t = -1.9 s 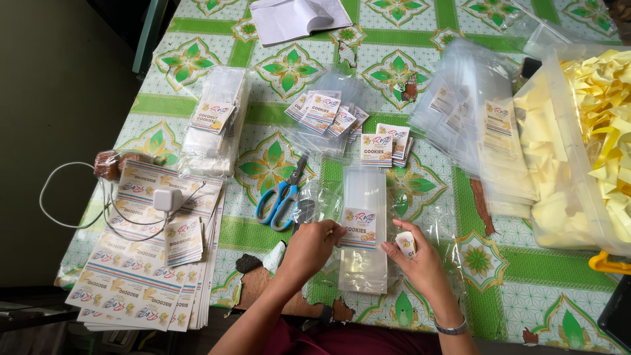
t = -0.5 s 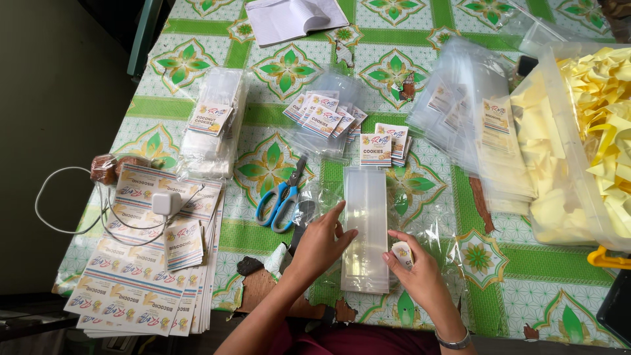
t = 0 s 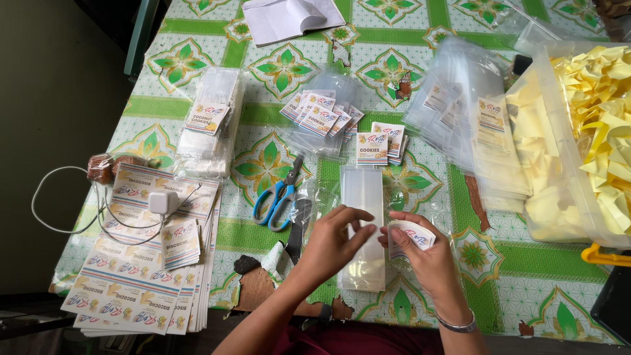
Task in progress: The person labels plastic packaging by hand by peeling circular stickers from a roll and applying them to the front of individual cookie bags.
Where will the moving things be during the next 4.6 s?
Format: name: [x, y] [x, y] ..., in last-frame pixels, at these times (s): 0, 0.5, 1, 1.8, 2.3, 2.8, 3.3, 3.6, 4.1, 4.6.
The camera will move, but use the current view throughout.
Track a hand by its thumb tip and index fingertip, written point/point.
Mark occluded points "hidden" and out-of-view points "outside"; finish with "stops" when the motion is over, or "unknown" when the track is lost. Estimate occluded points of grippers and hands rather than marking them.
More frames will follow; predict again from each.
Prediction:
small bundle of cookie stickers: [410, 237] [401, 240] [396, 244] [393, 243] [393, 247] [394, 246] [390, 246] [388, 248] [406, 241] [396, 252]
left hand: [373, 231]/[367, 220] [379, 233]/[375, 230] [377, 238]/[369, 235] [368, 244]/[367, 238] [364, 251]/[364, 244] [366, 250]/[364, 245] [362, 254]/[360, 247] [360, 255]/[358, 248] [351, 239]/[346, 234] [363, 243]/[355, 241]
right hand: [394, 233]/[392, 214] [381, 239]/[380, 219] [379, 242]/[377, 230] [374, 242]/[374, 229] [372, 249]/[373, 237] [373, 249]/[373, 237] [369, 251]/[369, 237] [367, 251]/[366, 239] [383, 244]/[389, 223] [372, 248]/[379, 232]

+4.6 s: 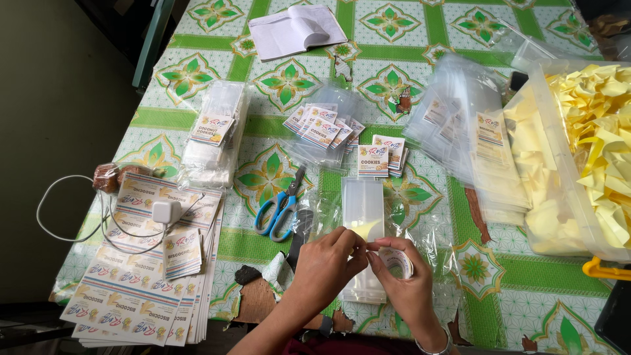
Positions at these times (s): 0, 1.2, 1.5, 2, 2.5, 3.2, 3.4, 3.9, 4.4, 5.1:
small bundle of cookie stickers: [395, 261] [425, 255] [423, 257] [422, 255] [407, 250] [399, 254] [396, 255] [391, 257] [399, 255] [415, 203]
cookie sticker: [366, 235] [384, 239] [385, 243] [380, 248] [367, 241] [364, 246] [363, 247] [362, 246] [361, 239] [319, 120]
clear plastic bag: [363, 240] [363, 240] [363, 240] [363, 240] [363, 240] [363, 240] [363, 240] [363, 240] [363, 240] [324, 119]
left hand: [363, 253]/[354, 250] [374, 259]/[362, 255] [374, 261]/[364, 252] [367, 252]/[360, 250] [352, 240]/[343, 239] [350, 243]/[340, 244] [349, 245]/[338, 245] [349, 233]/[333, 220] [356, 251]/[334, 235] [308, 114]/[295, 116]
right hand: [371, 257]/[378, 242] [400, 254]/[406, 240] [399, 254]/[405, 240] [399, 249]/[400, 238] [385, 247]/[390, 238] [378, 250]/[384, 241] [376, 251]/[382, 242] [372, 258]/[371, 241] [381, 251]/[389, 234] [398, 198]/[405, 186]

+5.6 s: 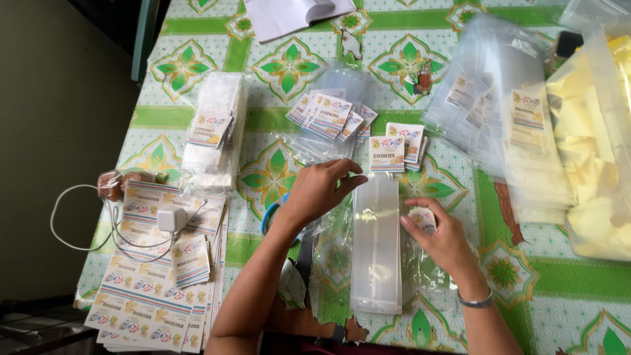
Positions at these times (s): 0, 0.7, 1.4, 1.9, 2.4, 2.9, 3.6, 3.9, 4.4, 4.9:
small bundle of cookie stickers: [422, 220] [412, 202] [409, 202] [399, 208] [403, 209] [402, 211] [410, 208] [402, 211] stops
yellow sticker backing scraps: hidden hidden [350, 199] [361, 204] [352, 202] [361, 212] [345, 198] [356, 207] [360, 211] [356, 204]
left hand: [362, 174]/[354, 168] [330, 172]/[330, 157] [378, 201]/[376, 194] [378, 203]/[371, 199] [378, 209]/[373, 205] [376, 212]/[375, 207] [362, 202]/[362, 197] [373, 210]/[371, 206] [372, 217]/[370, 210] [367, 203]/[360, 198]
right hand: [404, 219]/[409, 204] [396, 199]/[393, 190] [390, 202]/[397, 175] [383, 209]/[383, 191] [385, 209]/[383, 196] [384, 209]/[383, 201] [389, 208]/[392, 197] [382, 210]/[385, 201] [379, 215]/[382, 206] [381, 210]/[396, 192]

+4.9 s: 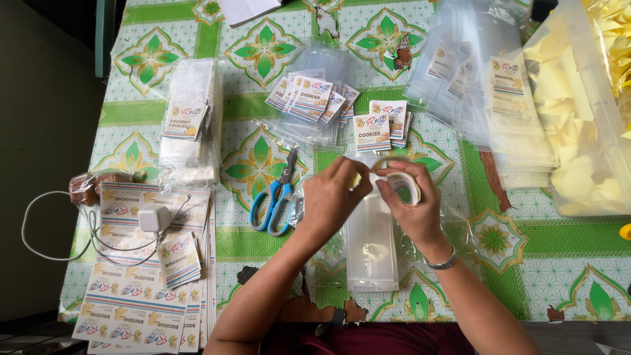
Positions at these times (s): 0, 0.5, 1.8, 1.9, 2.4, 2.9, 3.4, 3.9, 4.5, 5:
small bundle of cookie stickers: [402, 187] [405, 206] [422, 254] [415, 261] [414, 241] [401, 241] [395, 249] [399, 242] stops
cookie sticker: [380, 170] [374, 183] [358, 250] [363, 258] [368, 234] [365, 233] stops
yellow sticker backing scraps: [355, 181] [360, 203] [314, 248] [320, 255] [321, 244] [323, 242] [326, 240] [328, 239] hidden hidden
left hand: [366, 180]/[358, 175] [371, 210]/[363, 205] [340, 249]/[335, 246] [341, 259]/[336, 256] [348, 242]/[339, 237] [349, 236]/[341, 233] [349, 211]/[331, 199] [353, 252]/[334, 238] [362, 299]/[353, 279] [359, 284]/[354, 272]
right hand: [381, 185]/[395, 166] [378, 205]/[395, 185] [402, 251]/[404, 230] [395, 261]/[396, 238] [392, 245]/[400, 219] [380, 242]/[395, 224] [377, 248]/[373, 225] [377, 245]/[380, 220] [381, 243]/[384, 218] [387, 242]/[389, 219]

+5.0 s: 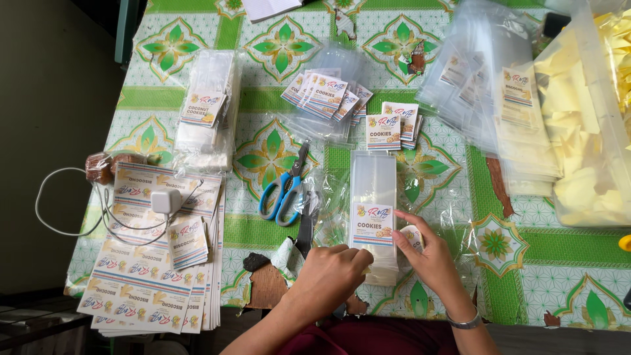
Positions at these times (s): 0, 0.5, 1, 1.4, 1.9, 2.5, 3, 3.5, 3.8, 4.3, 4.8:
small bundle of cookie stickers: [410, 238] [433, 240] [430, 228] [421, 229] [420, 229] [418, 232] [414, 235] [416, 235] [436, 226] [418, 232] [433, 232]
cookie sticker: [373, 225] [332, 61] [335, 104] stops
clear plastic bag: [374, 217] [333, 59] [338, 98] stops
cookie sticker: hidden hidden hidden hidden hidden hidden hidden hidden [395, 220] [394, 206] [393, 216]
yellow sticker backing scraps: hidden hidden hidden [363, 222] [360, 229] [364, 232] [371, 236] [365, 223] [361, 216] [357, 221] [352, 226]
left hand: [366, 273]/[363, 261] [295, 121]/[295, 118] [367, 193]/[368, 186] [397, 228]/[387, 216] [387, 229]/[386, 220] [387, 231]/[383, 225] [381, 240]/[379, 231] [381, 238]/[378, 232] [373, 224]/[368, 217] [385, 229]/[380, 220] [376, 231]/[373, 228]
right hand: [395, 236]/[397, 213] [419, 236]/[414, 220] [409, 227]/[408, 212] [396, 230]/[399, 214] [399, 227]/[399, 213] [394, 231]/[399, 218] [389, 236]/[394, 222] [390, 236]/[395, 222] [407, 227]/[423, 206] [393, 227]/[415, 202] [401, 234]/[426, 204]

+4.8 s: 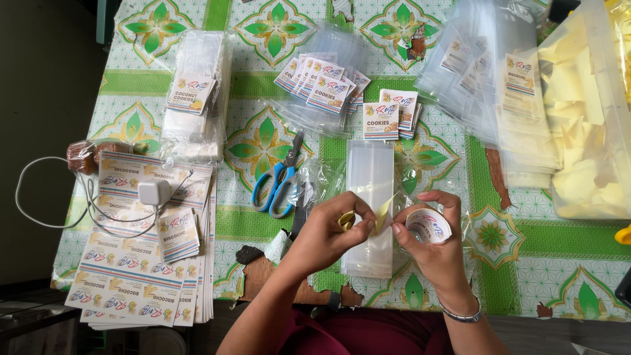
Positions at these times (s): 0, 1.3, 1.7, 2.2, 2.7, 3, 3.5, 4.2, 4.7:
small bundle of cookie stickers: [428, 226] [414, 223] [407, 224] [401, 233] [405, 222] [409, 217] [428, 225] [423, 220] [422, 222]
cookie sticker: [388, 209] [374, 216] [372, 216] [369, 216] [370, 216] [362, 209] [323, 83] [335, 91] [335, 91]
clear plastic bag: [369, 209] [369, 209] [369, 209] [369, 209] [369, 209] [365, 203] [326, 78] [337, 86] [337, 86]
yellow sticker backing scraps: [346, 220] [335, 213] [337, 213] [345, 190] [337, 212] [329, 209] [341, 210] [361, 211] [359, 212]
left hand: [371, 225]/[368, 222] [356, 215]/[346, 215] [354, 217]/[344, 216] [354, 191]/[338, 187] [364, 231]/[343, 211] [351, 213]/[339, 212] [314, 85]/[292, 82] [392, 213]/[390, 211] [391, 218]/[385, 214]
right hand: [396, 227]/[422, 197] [391, 221]/[407, 204] [385, 224]/[402, 207] [382, 227]/[377, 211] [381, 228]/[388, 193] [387, 227]/[401, 189] [413, 225]/[409, 208] [399, 221]/[399, 204] [402, 221]/[398, 208]

